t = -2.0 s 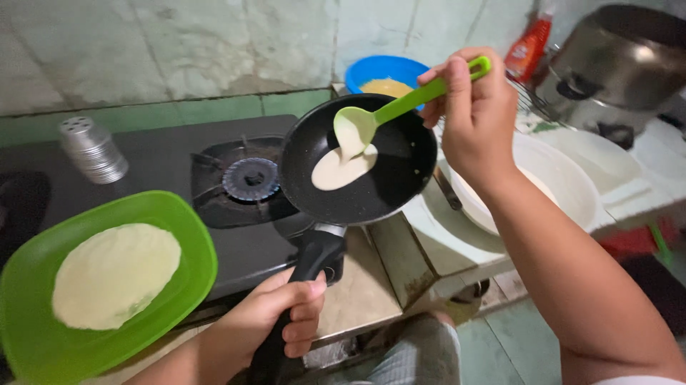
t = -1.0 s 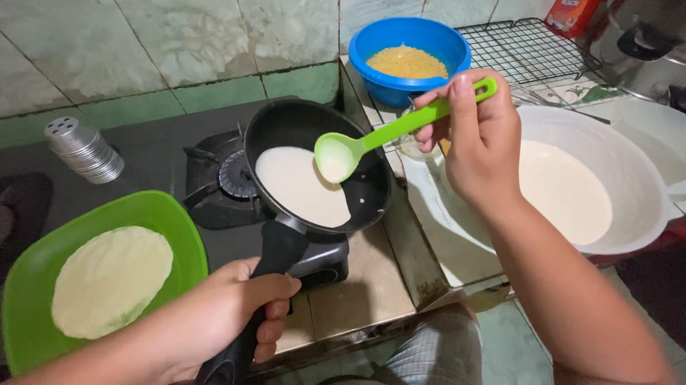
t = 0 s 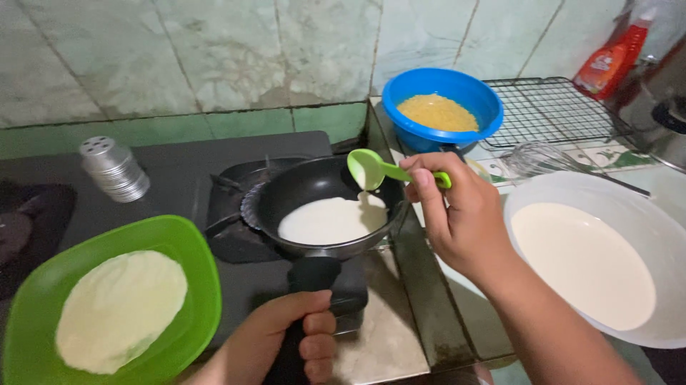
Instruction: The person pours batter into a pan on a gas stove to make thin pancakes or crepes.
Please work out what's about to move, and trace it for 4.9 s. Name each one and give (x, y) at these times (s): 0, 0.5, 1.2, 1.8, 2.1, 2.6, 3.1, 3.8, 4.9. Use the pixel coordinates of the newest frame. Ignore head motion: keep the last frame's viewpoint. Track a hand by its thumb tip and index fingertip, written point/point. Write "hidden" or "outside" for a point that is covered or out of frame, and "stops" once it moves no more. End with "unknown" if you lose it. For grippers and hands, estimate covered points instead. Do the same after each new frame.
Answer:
black frying pan: (328, 209) (304, 207) (279, 204) (281, 205) (280, 223) (299, 206) (293, 200) (276, 143) (259, 170)
green plastic ladle: (394, 171) (301, 184) (173, 208) (137, 268) (283, 252) (330, 182) (201, 215) hidden (311, 248)
left hand: (324, 295)/(308, 326) (300, 308)/(286, 339) (274, 337)/(263, 355) (257, 367)/outside (244, 357)/outside (292, 312)/(275, 349) (301, 323)/(295, 341) (295, 355)/(297, 348) (278, 339)/(273, 339)
right hand: (420, 171)/(413, 167) (369, 162)/(363, 154) (317, 129)/(317, 132) (328, 117)/(325, 119) (349, 138)/(345, 142) (347, 152)/(343, 151) (303, 163)/(301, 153) (314, 132)/(302, 123) (460, 167)/(440, 166)

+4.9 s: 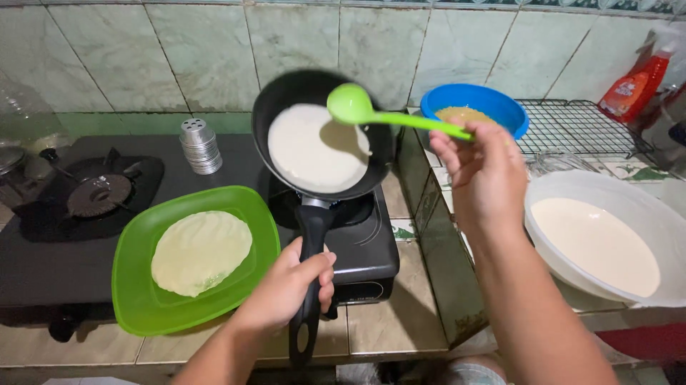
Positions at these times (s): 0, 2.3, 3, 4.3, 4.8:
black frying pan: (322, 139) (316, 181) stops
green plastic ladle: (394, 118) (594, 246) stops
left hand: (331, 256)/(326, 258) (193, 372)/(196, 357) (209, 361)/(212, 353) outside/(342, 368) (523, 272)/(524, 260)

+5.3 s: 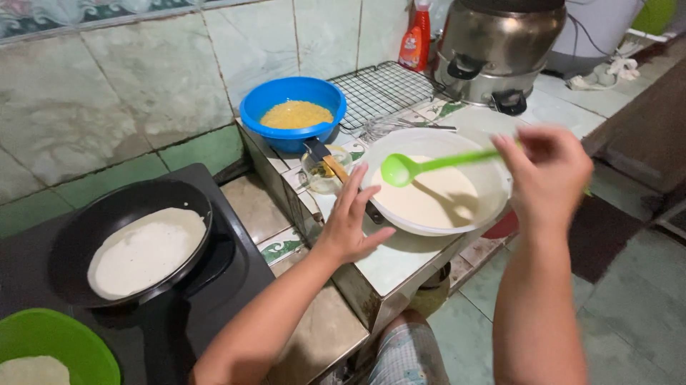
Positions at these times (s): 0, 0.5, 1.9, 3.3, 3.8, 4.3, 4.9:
green plastic ladle: (445, 161) (428, 134) (455, 75) (446, 154) (419, 139) (476, 156) (525, 119)
left hand: (393, 229)/(377, 187) (375, 219)/(379, 184) stops
right hand: (495, 140)/(516, 135) (449, 125)/(445, 122) (583, 73)/(572, 76) (498, 137)/(489, 149) (447, 130)/(451, 131) (504, 133)/(505, 143) (551, 114)/(541, 117)

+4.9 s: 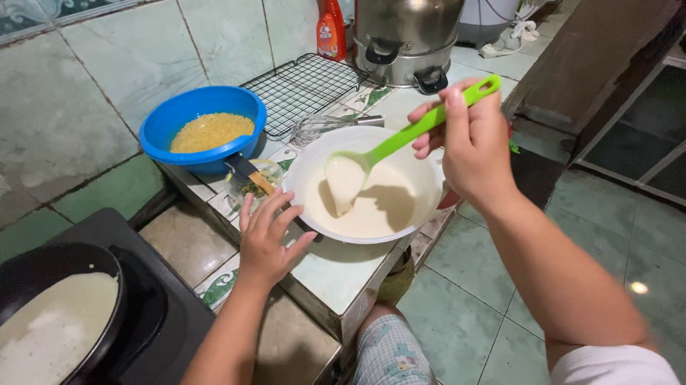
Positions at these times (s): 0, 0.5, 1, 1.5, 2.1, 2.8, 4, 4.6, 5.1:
green plastic ladle: (402, 139) (391, 166) (382, 153) (399, 182) (364, 158) (434, 167) (361, 159) (335, 188) (349, 212)
left hand: (314, 234)/(298, 207) (310, 233)/(299, 210) (310, 232)/(296, 210) (307, 227)/(296, 212) (310, 236)/(300, 212) (308, 238)/(301, 211) (299, 240)/(299, 211) (295, 248)/(299, 211) (297, 249)/(300, 212)
right hand: (456, 95)/(448, 98) (411, 164)/(418, 153) (398, 135)/(410, 124) (420, 144)/(425, 142) (383, 135)/(392, 130) (448, 130)/(456, 134) (349, 188)/(355, 173) (340, 213)/(354, 207) (372, 233)/(387, 233)

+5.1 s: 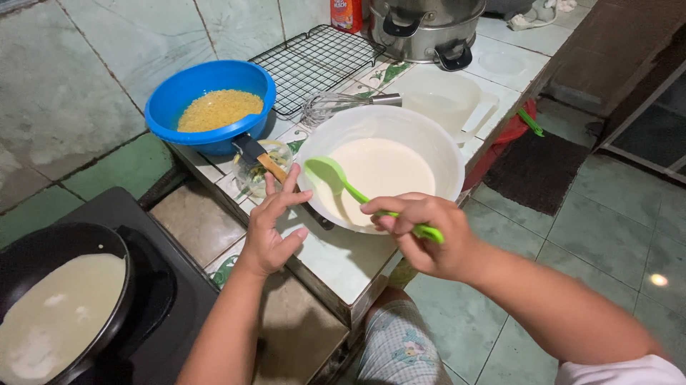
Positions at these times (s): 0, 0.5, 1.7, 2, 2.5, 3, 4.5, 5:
green plastic ladle: (361, 198) (404, 184) (384, 119) (391, 121) (465, 126) (406, 99) (374, 130) (435, 120)
right hand: (385, 221)/(401, 221) (468, 163)/(483, 157) (409, 104)/(428, 87) (415, 108)/(434, 94) (500, 107)/(522, 93) (434, 76)/(456, 62) (400, 120)/(417, 108) (449, 108)/(476, 84)

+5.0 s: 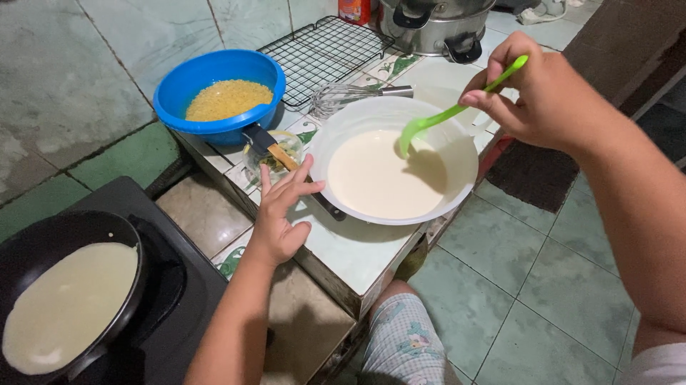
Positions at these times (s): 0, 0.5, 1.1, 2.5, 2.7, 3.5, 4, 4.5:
green plastic ladle: (452, 111) (449, 137) (384, 153) (459, 117) (438, 111) (428, 124) (471, 130) (441, 135)
right hand: (468, 98)/(497, 74) (447, 98)/(477, 71) (383, 131)/(387, 122) (470, 76)/(489, 70) (454, 74)/(472, 70) (448, 92)/(467, 86) (487, 93)/(504, 88) (497, 90)/(510, 90)

